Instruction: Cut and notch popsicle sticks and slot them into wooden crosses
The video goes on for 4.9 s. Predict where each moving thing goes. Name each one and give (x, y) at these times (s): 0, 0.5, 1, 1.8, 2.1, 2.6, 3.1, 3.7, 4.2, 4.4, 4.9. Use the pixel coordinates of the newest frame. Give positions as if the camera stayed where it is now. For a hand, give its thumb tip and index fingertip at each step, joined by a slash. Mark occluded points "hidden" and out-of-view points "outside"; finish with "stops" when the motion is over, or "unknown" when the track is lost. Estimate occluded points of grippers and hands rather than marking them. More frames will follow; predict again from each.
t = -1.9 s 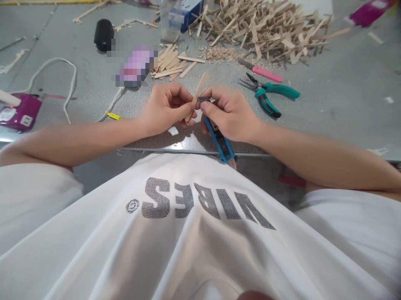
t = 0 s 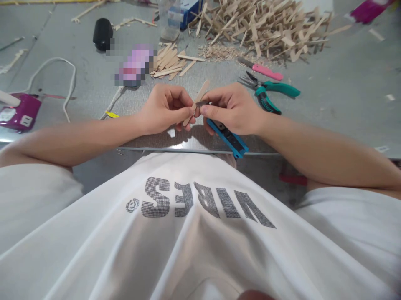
left hand: (202, 113)/(188, 113) (205, 106)/(187, 107) (200, 106)/(188, 107) (195, 115)/(188, 114) (197, 119)/(188, 116) (204, 113)/(188, 112) (208, 108)/(189, 110) (204, 110)/(188, 110) (202, 105)/(187, 106) (206, 105)/(187, 107) (194, 112)/(189, 114)
right hand: (188, 115)/(195, 119) (190, 108)/(195, 117) (198, 108)/(196, 119) (197, 112)/(200, 124) (198, 114)/(201, 127) (195, 109)/(200, 123) (190, 109)/(200, 121) (191, 107)/(197, 119) (197, 106)/(198, 117) (197, 108)/(198, 120) (197, 111)/(201, 123)

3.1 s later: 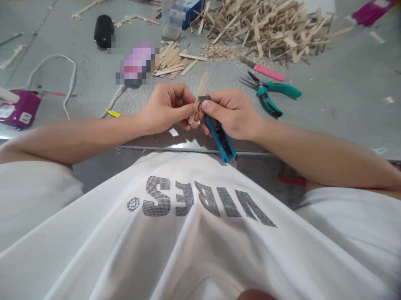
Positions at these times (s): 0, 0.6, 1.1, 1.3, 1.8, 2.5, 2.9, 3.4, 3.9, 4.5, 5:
blue utility knife: (219, 133) (220, 134) (219, 132) (219, 132) (220, 137) (222, 132) (219, 129) (218, 131) (220, 137) (223, 133) (234, 98)
left hand: (210, 107)/(191, 109) (206, 109)/(189, 109) (204, 104)/(188, 105) (208, 105)/(188, 106) (196, 112)/(191, 113) (203, 111)/(190, 111) (199, 104)/(191, 106) (207, 106)/(189, 107) (200, 113)/(190, 112) (205, 112)/(189, 109) (197, 98)/(186, 100)
right hand: (192, 108)/(201, 120) (193, 106)/(198, 118) (199, 106)/(200, 117) (199, 107)/(200, 119) (199, 110)/(203, 122) (191, 109)/(200, 123) (192, 104)/(199, 118) (194, 105)/(201, 119) (193, 110)/(203, 124) (192, 110)/(202, 121) (213, 78)/(221, 93)

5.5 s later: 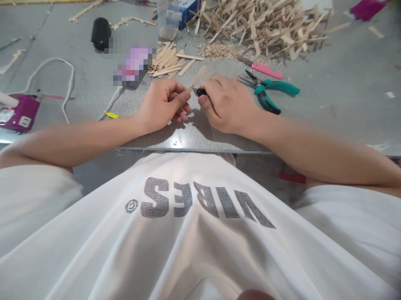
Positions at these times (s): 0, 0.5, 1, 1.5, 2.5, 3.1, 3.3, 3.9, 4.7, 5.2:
wooden popsicle stick: (191, 86) (190, 86) (189, 87) (190, 87) (188, 107) (188, 108) (188, 108) (187, 108) (187, 105) (187, 104)
blue utility knife: (202, 92) (202, 90) (200, 96) (204, 91) (197, 108) (195, 109) (195, 109) (192, 110) (254, 108) (257, 104)
left hand: (190, 91)/(187, 100) (195, 90)/(185, 100) (193, 92)/(186, 100) (192, 91)/(185, 100) (185, 110)/(178, 114) (184, 114)/(179, 114) (184, 115)/(179, 114) (182, 112)/(179, 115) (183, 112)/(181, 115) (182, 107)/(177, 110)
right hand: (196, 96)/(194, 100) (197, 94)/(197, 91) (195, 100)/(195, 98) (199, 96)/(200, 94) (192, 111)/(197, 114) (192, 112)/(201, 115) (193, 112)/(201, 115) (191, 112)/(201, 115) (191, 111)/(200, 113) (195, 110)/(197, 110)

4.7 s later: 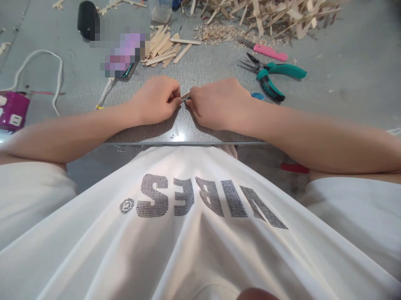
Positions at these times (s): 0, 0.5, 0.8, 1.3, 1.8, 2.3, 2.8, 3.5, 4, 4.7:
wooden popsicle stick: (184, 97) (184, 95) (185, 99) (185, 99) (184, 98) (184, 97) (184, 96) (184, 97) (185, 97) (194, 122)
blue utility knife: (256, 96) (259, 92) (259, 91) (258, 90) (257, 93) (256, 97) (194, 98) (192, 99) (193, 98) (200, 109)
left hand: (180, 104)/(178, 108) (178, 99)/(173, 102) (178, 102)/(176, 105) (179, 103)/(178, 107) (179, 103)/(179, 107) (182, 102)/(178, 107) (180, 99)/(178, 103) (183, 97)/(175, 99) (181, 93)/(175, 102) (183, 124)/(177, 126)
right hand: (188, 103)/(198, 105) (192, 101)/(196, 101) (190, 101)/(195, 104) (189, 102)/(194, 104) (188, 103)/(198, 106) (188, 102)/(197, 105) (192, 101)/(200, 102) (191, 101)/(200, 103) (192, 99)/(203, 103) (200, 106)/(212, 121)

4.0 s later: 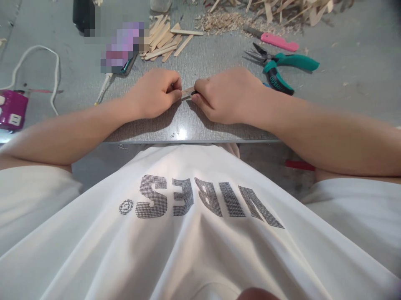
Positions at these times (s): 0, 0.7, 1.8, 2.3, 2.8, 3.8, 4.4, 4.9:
wooden popsicle stick: (186, 92) (196, 119) (192, 118) (192, 119) (193, 119) stops
blue utility knife: (194, 94) (202, 106) (202, 114) (200, 118) (201, 118) (200, 120) (203, 116) (201, 122)
left hand: (181, 89)/(176, 98) (183, 122)/(178, 124) (178, 138)/(186, 135) (183, 135)/(180, 141) (186, 134)/(180, 142) (187, 136)/(185, 139) (191, 136)/(185, 142) (196, 137)/(186, 145)
right hand: (193, 95)/(205, 99) (201, 102)/(214, 119) (201, 112)/(221, 123) (202, 118)/(221, 127) (203, 118)/(221, 129) (205, 122)/(219, 134) (207, 117)/(220, 126) (201, 122)/(221, 134)

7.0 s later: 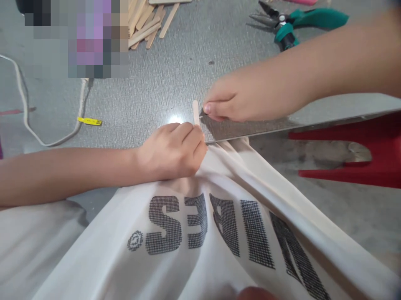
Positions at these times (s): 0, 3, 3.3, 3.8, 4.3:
wooden popsicle stick: (197, 121) (185, 39) (173, 15) (170, 38) (173, 42)
blue utility knife: hidden (190, 40) (183, 18) (215, 89) (213, 98)
left hand: (196, 139)/(189, 145) (177, 69)/(165, 66) (179, 54)/(170, 75) (181, 49)/(174, 77) (181, 60)/(179, 77)

